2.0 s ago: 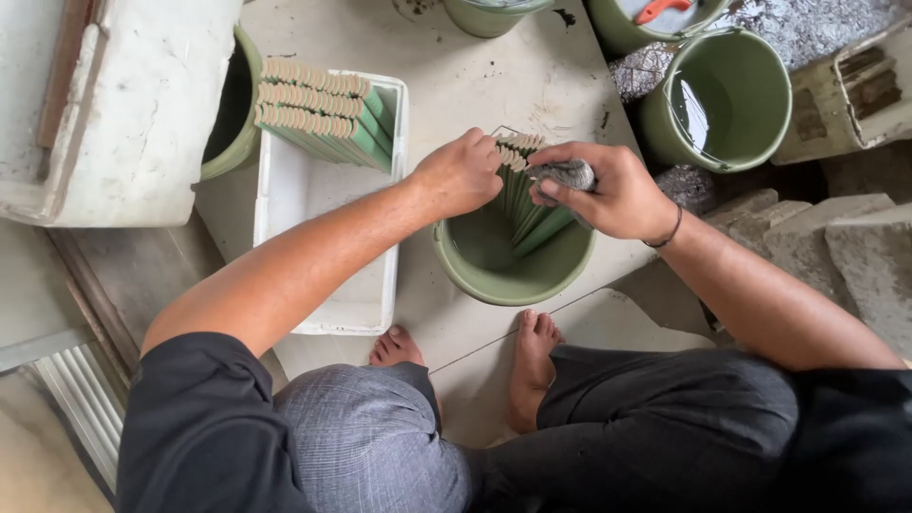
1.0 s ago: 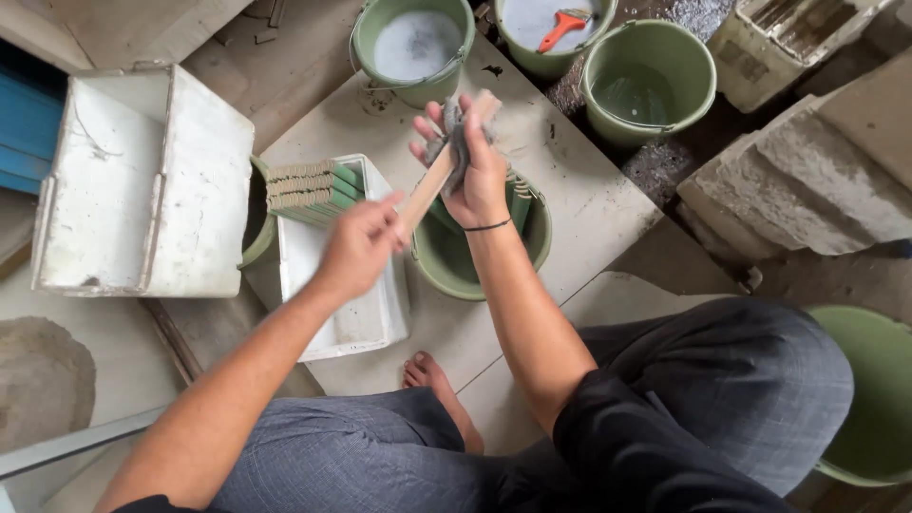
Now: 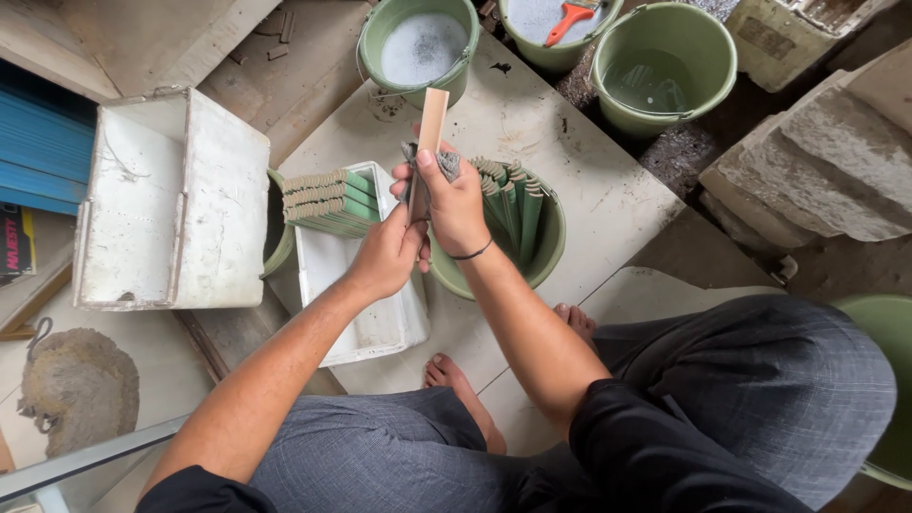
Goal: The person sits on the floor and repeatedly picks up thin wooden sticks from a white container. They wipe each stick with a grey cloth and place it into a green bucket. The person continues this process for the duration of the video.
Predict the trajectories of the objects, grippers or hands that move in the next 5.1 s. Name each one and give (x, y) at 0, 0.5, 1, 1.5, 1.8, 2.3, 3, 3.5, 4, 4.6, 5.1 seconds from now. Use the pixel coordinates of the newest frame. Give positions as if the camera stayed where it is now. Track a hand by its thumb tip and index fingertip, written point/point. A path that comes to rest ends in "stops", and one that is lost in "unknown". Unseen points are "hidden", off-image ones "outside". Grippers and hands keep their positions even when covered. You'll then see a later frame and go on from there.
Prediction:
grey cloth: (432, 168) (378, 233) (452, 167) (479, 151) (472, 159) (466, 157) (453, 166) (452, 170) (436, 179) (440, 175) (444, 175)
green and tan wooden stick: (426, 160) (315, 203) (351, 164) (446, 196) (441, 197) (311, 163) (346, 184) hidden hidden hidden hidden
left hand: (422, 222)/(423, 235) (257, 162)/(301, 167) (276, 164)/(305, 156) (405, 200)/(434, 265) (431, 224)/(410, 170) (316, 164)/(295, 138) (355, 179)/(339, 167) (379, 209)/(367, 195) (373, 196)/(366, 154) (362, 191)/(341, 153) (370, 196)/(363, 161)
right hand: (421, 150)/(416, 128) (359, 254)/(347, 242) (467, 136)/(451, 117) (496, 129)/(474, 136) (467, 135)/(465, 130) (465, 129)/(473, 119) (450, 140)/(458, 136) (445, 144)/(452, 137) (428, 153)/(437, 155) (433, 150)/(439, 148) (436, 149)/(443, 145)

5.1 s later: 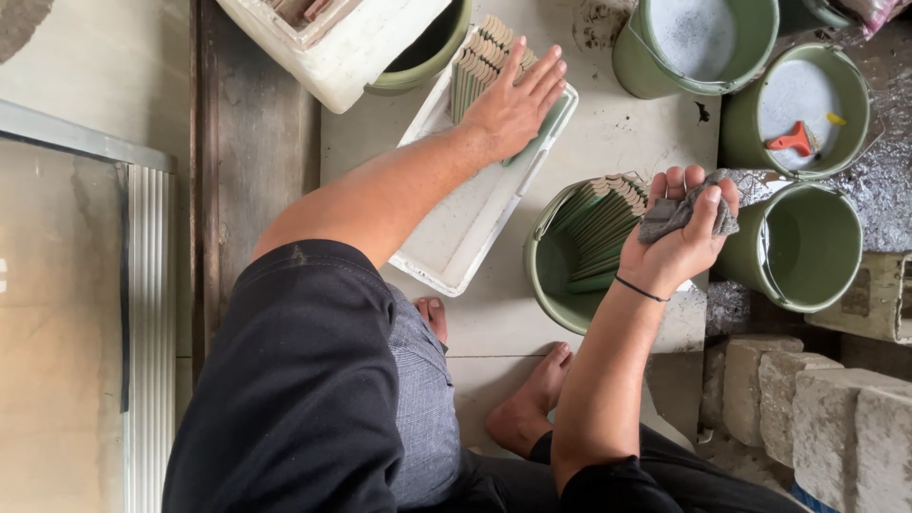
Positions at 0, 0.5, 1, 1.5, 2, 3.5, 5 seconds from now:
grey cloth: (684, 212) (715, 220) (749, 236) (768, 243) (797, 259) (713, 221) (662, 210)
green and tan wooden stick: hidden hidden hidden hidden (614, 220) (794, 194) (538, 123)
left hand: (536, 118)/(567, 79) (530, 145)/(552, 108) (546, 123)/(553, 101) (590, 198)/(584, 194) (599, 183)/(611, 190) (674, 235)/(683, 215) (542, 118)/(539, 110)
right hand: (715, 189)/(718, 189) (750, 204)/(751, 207) (790, 226)/(790, 215) (811, 233)/(809, 223) (845, 248)/(843, 236) (729, 203)/(738, 171) (640, 201)/(647, 175)

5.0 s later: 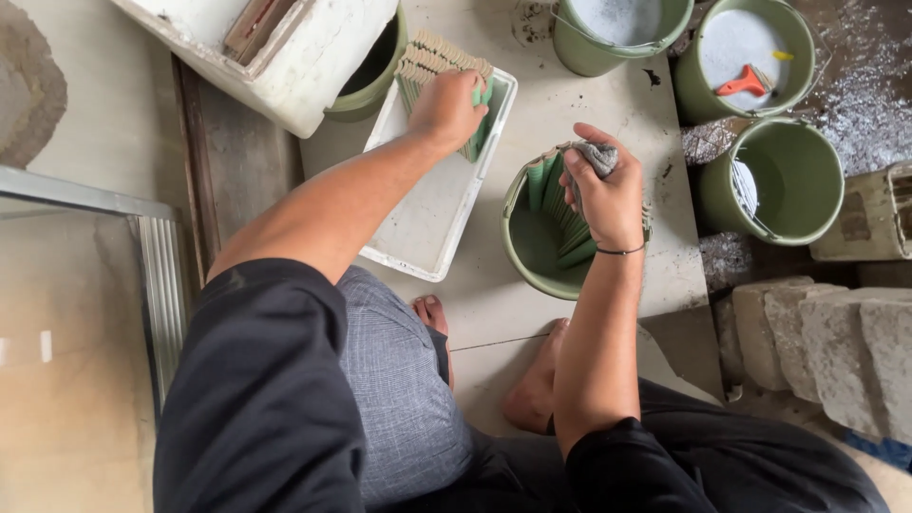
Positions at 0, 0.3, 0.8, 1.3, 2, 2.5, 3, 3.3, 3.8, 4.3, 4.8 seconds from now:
grey cloth: (594, 158) (592, 159) (589, 161) (588, 165) (576, 167) (585, 166) (590, 166) (587, 164) (621, 162) (631, 170) (648, 159)
green and tan wooden stick: (480, 111) (482, 109) (468, 153) (469, 152) hidden hidden hidden hidden hidden hidden hidden
green and tan wooden stick: hidden hidden hidden hidden hidden hidden hidden hidden hidden (596, 156) (622, 174)
left hand: (483, 107)/(478, 100) (449, 92)/(471, 78) (476, 116)/(489, 100) (451, 140)/(460, 125) (472, 128)/(475, 120) (464, 145)/(467, 131) (458, 152)/(462, 140) (457, 147)/(462, 139) (540, 173)/(512, 170) (586, 142)/(573, 151) (593, 242)/(579, 196)
right hand: (571, 154)/(575, 131) (572, 153)/(574, 132) (568, 154)/(571, 134) (566, 157)/(571, 137) (556, 159)/(560, 142) (567, 159)/(568, 142) (571, 158)/(574, 140) (566, 156)/(569, 138) (610, 147)/(616, 129) (684, 142)/(635, 136) (648, 136)/(662, 105)

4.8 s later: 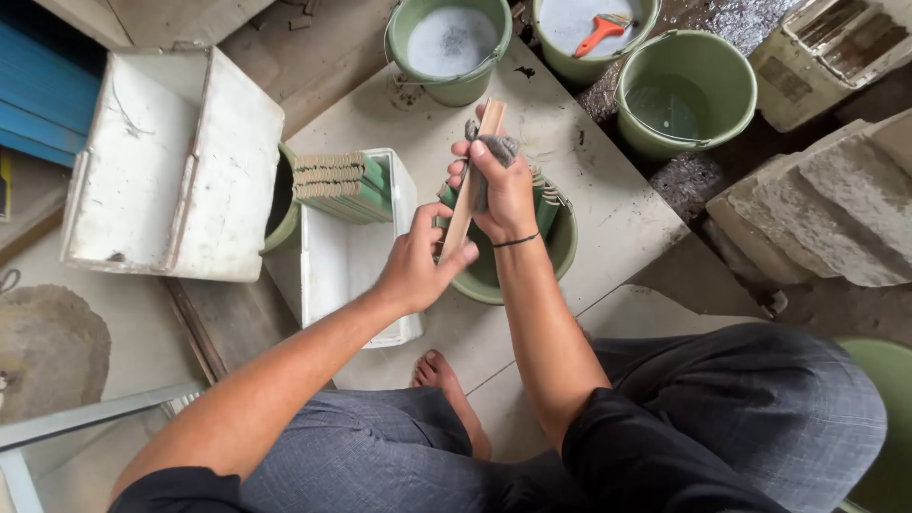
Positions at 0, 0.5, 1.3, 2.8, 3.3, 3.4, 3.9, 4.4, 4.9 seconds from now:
grey cloth: (492, 157) (511, 150) (482, 154) (450, 178) stops
green and tan wooden stick: (472, 181) (479, 214) (471, 168) (314, 221) (321, 218) stops
left hand: (474, 248)/(451, 216) (469, 261)/(472, 241) (456, 228)/(461, 224) (308, 209)/(297, 209) (325, 208)/(302, 201) (320, 207)/(297, 203) (321, 207)/(304, 209) (319, 208)/(299, 220) (316, 209)/(299, 217)
right hand: (473, 142)/(477, 111) (519, 126)/(495, 131) (485, 133)/(466, 125) (434, 183)/(432, 170) stops

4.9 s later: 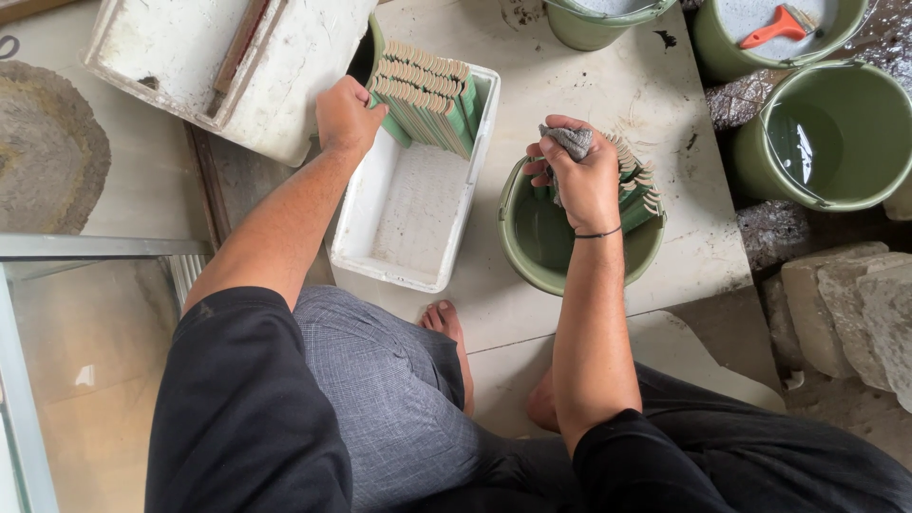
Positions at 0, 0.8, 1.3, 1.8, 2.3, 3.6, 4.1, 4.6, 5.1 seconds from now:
grey cloth: (567, 143) (569, 142) (572, 141) (610, 136) (601, 138) (688, 151) (668, 188) (726, 213) (636, 211)
green and tan wooden stick: hidden hidden hidden hidden hidden (539, 197) (540, 199) (549, 201) (561, 204)
left hand: (382, 106)/(363, 109) (386, 106)/(365, 114) (386, 107)/(367, 111) (381, 106)/(357, 114) (389, 107)/(369, 111) (493, 166)/(506, 170) (503, 173)/(506, 171) (537, 192)/(531, 197) (522, 236)/(533, 230)
right hand: (547, 140)/(547, 124) (549, 140)/(548, 124) (551, 138)/(552, 123) (589, 131)/(591, 115) (579, 133)/(581, 117) (732, 124)/(695, 100) (723, 162)/(676, 124) (771, 190)/(734, 159) (698, 194)/(652, 164)

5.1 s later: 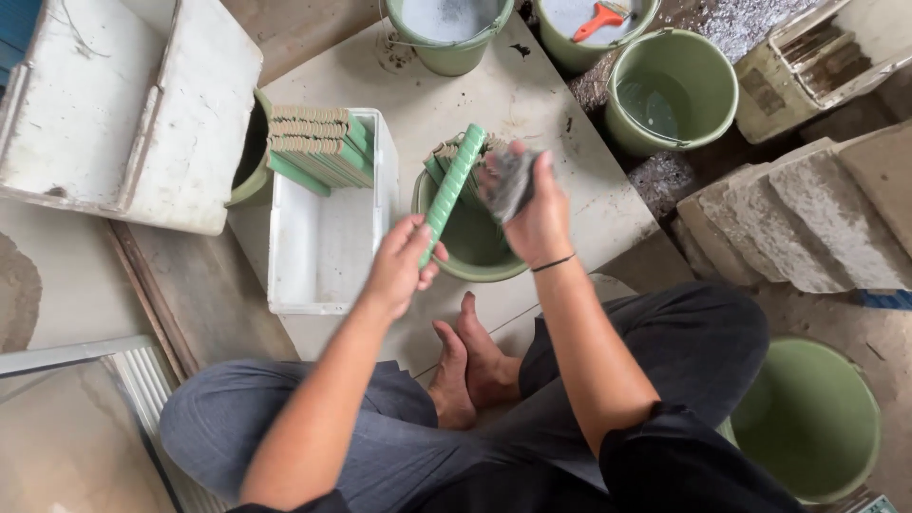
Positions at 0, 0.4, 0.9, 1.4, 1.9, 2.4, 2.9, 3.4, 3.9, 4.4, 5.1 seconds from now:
grey cloth: (510, 182) (517, 201) (487, 204) (539, 180) (473, 215) (419, 293) (447, 222) (447, 226) (446, 226) (508, 194) (513, 192)
green and tan wooden stick: (450, 194) (493, 250) (472, 232) (488, 207) (460, 168) (314, 243) (267, 186) (293, 180) (294, 176) (294, 176) (302, 177)
left hand: (426, 229)/(436, 223) (479, 279)/(489, 270) (458, 248)/(501, 270) (475, 239)/(508, 274) (453, 216)/(481, 276) (283, 203)/(310, 203) (259, 168)/(264, 156) (298, 181)/(286, 165) (295, 178)/(265, 161) (293, 170)/(261, 150) (461, 190)/(467, 177)
right hand: (547, 153)/(511, 142) (513, 172)/(505, 158) (475, 182)/(478, 153) (571, 144)/(525, 159) (443, 207)/(435, 194) (388, 307)/(412, 307) (432, 229)/(429, 211) (428, 232)/(427, 216) (428, 234)/(425, 220) (487, 184)/(486, 171) (533, 160)/(504, 163)

